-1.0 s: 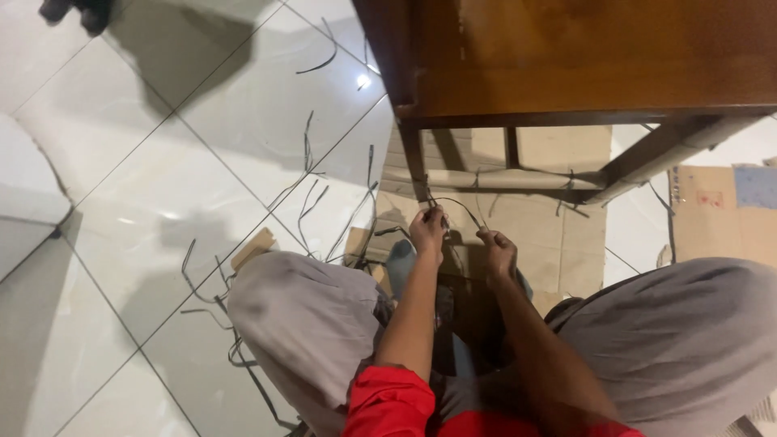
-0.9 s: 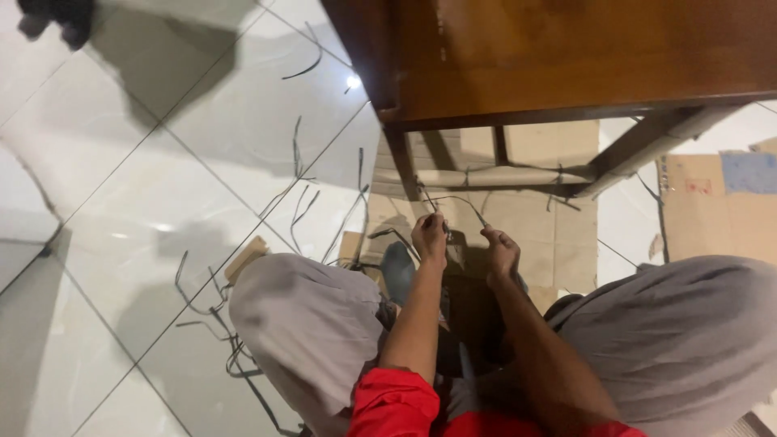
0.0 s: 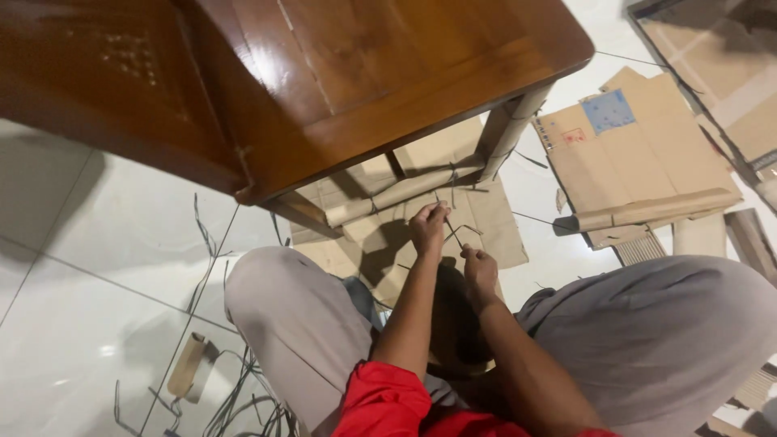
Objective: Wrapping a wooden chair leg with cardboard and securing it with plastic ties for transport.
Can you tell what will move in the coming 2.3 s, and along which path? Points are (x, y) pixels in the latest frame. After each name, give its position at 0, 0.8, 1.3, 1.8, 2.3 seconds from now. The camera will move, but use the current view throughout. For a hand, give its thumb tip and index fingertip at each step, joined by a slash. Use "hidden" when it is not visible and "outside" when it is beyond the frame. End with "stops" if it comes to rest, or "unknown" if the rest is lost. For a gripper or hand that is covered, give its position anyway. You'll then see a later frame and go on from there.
black plastic tie: (455, 234) (456, 218) (443, 229) (431, 212) (423, 195)
left hand: (445, 206)/(446, 204) (458, 211)/(456, 211) (427, 175)/(425, 163) (420, 185)/(417, 171) (416, 175)/(417, 172)
right hand: (464, 246)/(461, 253) (460, 218)/(455, 227) (443, 229)/(441, 236) (435, 182)/(433, 178) (422, 166)/(420, 178)

